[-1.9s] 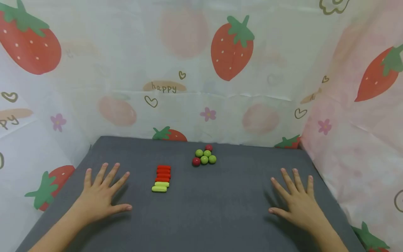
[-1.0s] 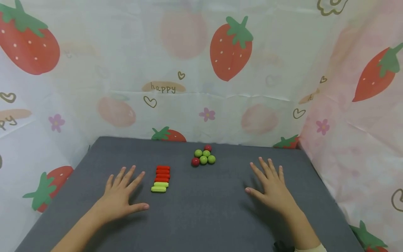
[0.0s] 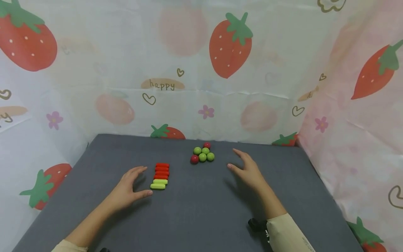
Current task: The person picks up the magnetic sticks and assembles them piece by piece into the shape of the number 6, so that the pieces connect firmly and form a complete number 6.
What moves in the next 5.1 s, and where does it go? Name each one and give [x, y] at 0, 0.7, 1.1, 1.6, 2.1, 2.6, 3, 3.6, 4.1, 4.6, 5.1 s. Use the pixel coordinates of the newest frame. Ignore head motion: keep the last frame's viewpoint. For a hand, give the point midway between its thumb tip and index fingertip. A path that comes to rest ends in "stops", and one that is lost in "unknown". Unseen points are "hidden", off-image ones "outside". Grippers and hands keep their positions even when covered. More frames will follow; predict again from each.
yellow-green magnetic stick: [158, 186] [158, 186] [158, 186] [158, 187] [162, 179] [175, 171] [188, 170] [197, 168] [203, 168] stops
green magnetic ball: [211, 157] [211, 157] [211, 157] [211, 156] [211, 156] [212, 160] [212, 165] stops
left hand: [151, 176] [155, 181] [156, 183] [156, 183] [159, 178] [172, 170] [184, 168] [193, 165] [199, 165] stops
right hand: [226, 155] [213, 153] [209, 153] [207, 153] [207, 153] [209, 157] [209, 162] stops

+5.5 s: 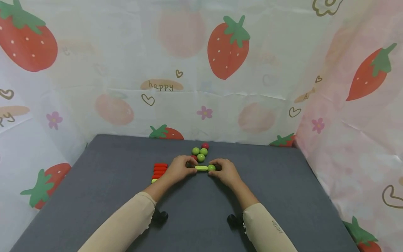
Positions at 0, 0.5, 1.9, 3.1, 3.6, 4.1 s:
red magnetic ball: [194, 158] [193, 160] [192, 160] [190, 168] stops
left hand: [196, 164] [190, 156] [191, 156] [190, 165] stops

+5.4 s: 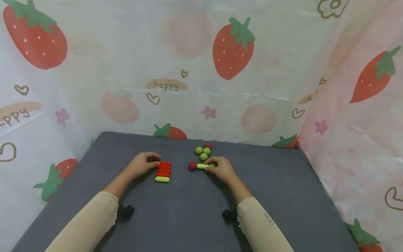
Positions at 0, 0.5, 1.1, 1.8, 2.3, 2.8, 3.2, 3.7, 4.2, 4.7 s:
red magnetic stick: [164, 163] [164, 163] [165, 163] [168, 161] [180, 172] [184, 173] [188, 171] [190, 171] stops
left hand: [161, 158] [161, 159] [162, 160] [166, 160] [178, 171] [182, 171] [185, 170] [187, 172] [191, 172] [192, 171]

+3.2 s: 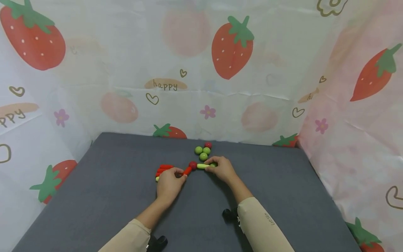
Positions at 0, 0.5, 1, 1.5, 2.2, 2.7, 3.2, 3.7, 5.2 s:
green magnetic ball: [203, 157] [203, 157] [203, 157] [203, 157] [203, 157] [203, 157] [203, 157] [203, 160] [198, 185]
left hand: [185, 170] [187, 172] [191, 172] stops
right hand: [202, 163] [202, 163] [202, 163] [203, 163] [203, 164] [203, 153] [201, 154] [201, 156] [195, 179]

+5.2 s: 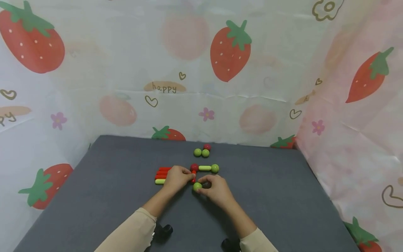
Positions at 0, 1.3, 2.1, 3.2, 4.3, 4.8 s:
yellow-green magnetic stick: [161, 181] [161, 181] hidden [163, 181] [167, 183] [176, 189]
left hand: [193, 172] [193, 172] [186, 171] [161, 178] [166, 182] [174, 187]

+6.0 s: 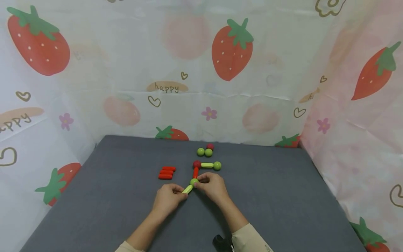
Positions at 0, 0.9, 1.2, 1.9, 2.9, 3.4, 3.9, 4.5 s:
right hand: [194, 178] [194, 178] [194, 178] [194, 179] [201, 153] [205, 149] stops

